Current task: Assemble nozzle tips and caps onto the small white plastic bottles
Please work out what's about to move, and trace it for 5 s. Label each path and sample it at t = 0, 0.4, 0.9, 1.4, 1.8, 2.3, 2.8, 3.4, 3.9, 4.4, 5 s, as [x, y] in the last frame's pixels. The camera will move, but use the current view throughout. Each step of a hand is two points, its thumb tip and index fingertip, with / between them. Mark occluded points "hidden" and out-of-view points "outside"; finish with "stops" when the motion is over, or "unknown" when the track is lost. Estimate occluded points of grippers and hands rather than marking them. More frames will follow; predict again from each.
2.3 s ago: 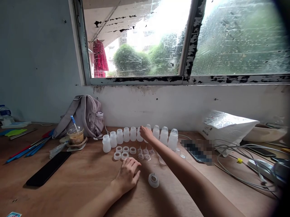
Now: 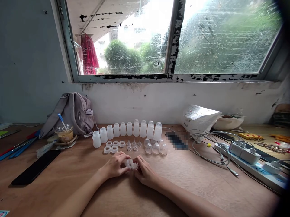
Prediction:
small white plastic bottle: [136, 130] [136, 130] [136, 130] [136, 130] [136, 130] [135, 130] [127, 154] [133, 162] [134, 163] [135, 160] [124, 154]
white screw ring: [129, 163] [121, 151] [122, 151] stops
clear nozzle tip: [135, 166] [140, 149] stops
white screw ring: [136, 124] [136, 124] [136, 124] [136, 124] [136, 124] [135, 123] [135, 148] [141, 157] [143, 157] [143, 158] [132, 149]
clear nozzle tip: hidden hidden hidden hidden hidden hidden hidden hidden hidden [147, 157] [136, 147]
clear dome cap: [136, 121] [136, 121] [136, 121] [136, 121] [136, 121] [136, 121] [138, 145] [147, 156] [149, 156] [153, 151] [166, 154]
left hand: [130, 170]/[132, 159] [121, 153]/[122, 146] [120, 153]/[121, 152] [118, 153]/[123, 149] [122, 155]/[123, 148] [122, 155]/[125, 148] [130, 161]/[126, 145] [132, 169]/[134, 154] [134, 169]/[137, 154] [129, 164]/[133, 152] [123, 158]/[125, 147]
right hand: [139, 170]/[133, 165] [141, 151]/[139, 149] [142, 148]/[140, 147] [142, 148]/[140, 147] [137, 134]/[137, 131] [135, 125]/[135, 121] [138, 146]/[140, 142] [143, 160]/[142, 155] [145, 157]/[147, 156] [150, 149]/[152, 152] [167, 159]/[169, 153]

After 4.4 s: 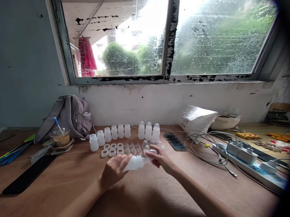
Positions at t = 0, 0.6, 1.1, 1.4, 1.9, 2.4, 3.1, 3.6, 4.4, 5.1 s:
small white plastic bottle: [132, 163] [121, 158] [123, 159] [130, 166] [131, 178] [124, 168] [126, 170] [124, 157] [129, 138] [133, 132]
white screw ring: [140, 162] [129, 152] [131, 155] [138, 159] [143, 164] [134, 158] [137, 162] [141, 159] [139, 169] [139, 169]
clear nozzle tip: [145, 160] [133, 150] [135, 153] [142, 158] [147, 161] [138, 155] [141, 159] [144, 157] [140, 166] [140, 166]
clear dome cap: [150, 154] [164, 156] stops
left hand: [127, 168]/[130, 156] [121, 161]/[123, 150] [123, 164]/[125, 151] [132, 173]/[132, 158] [134, 174]/[138, 179] [126, 161]/[128, 169] [130, 165]/[132, 171] [123, 155]/[128, 152] [122, 155]/[119, 145] [125, 160]/[126, 154]
right hand: [147, 152]/[149, 154] [165, 161]/[167, 155] [159, 154]/[163, 148] [139, 161]/[140, 158] [140, 160]/[143, 165] [145, 152]/[144, 158] [144, 155]/[145, 157] [146, 154]/[145, 156] [134, 134]/[134, 134] [133, 130]/[134, 127]

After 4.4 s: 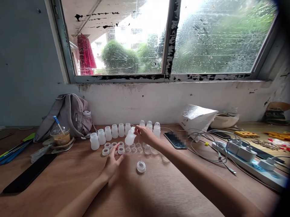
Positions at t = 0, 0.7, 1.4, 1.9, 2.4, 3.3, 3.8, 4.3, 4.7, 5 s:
small white plastic bottle: [130, 137] [134, 131] stops
white screw ring: [141, 168] [141, 168] [140, 168] [124, 164] [122, 162] [104, 160] stops
clear nozzle tip: [141, 164] [141, 164] [140, 164] [126, 162] [124, 161] [126, 159] [129, 156] stops
left hand: [124, 153]/[120, 143] [126, 159]/[127, 153] [129, 169]/[133, 162] [125, 167]/[126, 163] [127, 170]/[124, 163] [106, 165]/[105, 158] [107, 164]/[106, 156] [106, 163]/[106, 155] [118, 156]/[117, 159] [124, 161]/[123, 164]
right hand: [135, 133]/[135, 132] [134, 128]/[135, 126] [139, 167]/[142, 162] [124, 164]/[125, 161] [125, 161]/[124, 161] [129, 158]/[129, 154] [130, 155]/[131, 154] [132, 147]/[131, 144] [141, 124]/[143, 120] [140, 126]/[142, 122]

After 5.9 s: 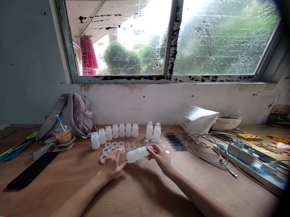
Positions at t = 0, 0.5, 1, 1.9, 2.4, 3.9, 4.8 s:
small white plastic bottle: [134, 156] [145, 142] [147, 141] [147, 142] [146, 142] [138, 161] [140, 160]
white screw ring: [144, 152] [155, 140] [158, 140] [158, 141] [157, 141] [145, 156] [147, 154]
clear dome cap: [149, 150] [161, 140] [164, 140] [164, 140] [163, 141] [150, 153] [151, 150]
left hand: [127, 162]/[126, 150] [131, 159]/[130, 159] [131, 153]/[136, 151] [135, 150]/[135, 147] [133, 155]/[135, 156] [141, 166]/[140, 158] [145, 166]/[142, 156]
right hand: [148, 147]/[148, 146] [161, 137]/[160, 136] [163, 137]/[162, 136] [163, 138]/[162, 137] [162, 138]/[161, 137] [148, 151]/[147, 152] [150, 149]/[148, 149]

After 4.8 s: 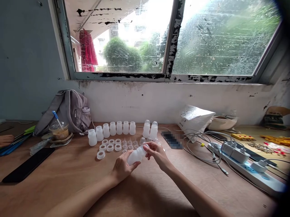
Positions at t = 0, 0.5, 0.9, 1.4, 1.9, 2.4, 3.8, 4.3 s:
small white plastic bottle: [135, 157] [135, 157] [131, 155] [131, 155] [132, 156] [133, 159] [129, 166] [128, 165]
clear nozzle tip: hidden hidden [141, 146] [141, 146] [142, 148] [143, 153] [144, 151] [144, 149]
clear dome cap: [146, 148] [147, 147] [158, 142] [154, 152] [153, 154] stops
left hand: [139, 162]/[137, 153] [140, 162]/[138, 157] [136, 158]/[133, 152] [136, 159]/[134, 153] [137, 160]/[134, 153] [138, 164]/[136, 154] [131, 155]/[137, 163] [128, 150]/[139, 164]
right hand: [145, 146]/[143, 146] [145, 146]/[144, 147] [155, 143]/[155, 137] [152, 153]/[153, 148] [147, 149]/[148, 146] [141, 151]/[140, 153] [147, 147]/[147, 150] [147, 146]/[146, 148]

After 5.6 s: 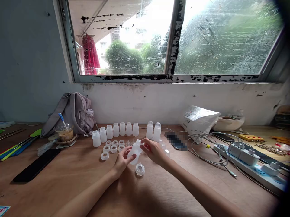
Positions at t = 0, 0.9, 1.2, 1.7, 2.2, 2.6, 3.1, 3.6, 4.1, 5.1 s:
small white plastic bottle: [135, 153] [141, 132] stops
white screw ring: [140, 171] [138, 166] [135, 162] [128, 161] [124, 165] [119, 160] [114, 156] [113, 155] [114, 155] hidden
clear nozzle tip: [140, 167] [140, 163] [139, 160] [131, 160] [128, 164] [135, 154] stops
left hand: [136, 154]/[134, 147] [140, 172]/[140, 162] [137, 166]/[140, 156] [127, 165]/[129, 157] [126, 168]/[125, 162] [120, 163]/[119, 161] [116, 158]/[114, 157] [115, 155]/[113, 155] [116, 153]/[116, 152] [124, 160]/[127, 155]
right hand: [141, 146]/[140, 144] [143, 128]/[143, 127] [142, 126]/[143, 125] [130, 163]/[130, 159] [133, 167]/[130, 164] [139, 156]/[136, 150] [139, 156]/[136, 150] [139, 156]/[135, 152] [140, 153]/[136, 151] [150, 129]/[153, 121]

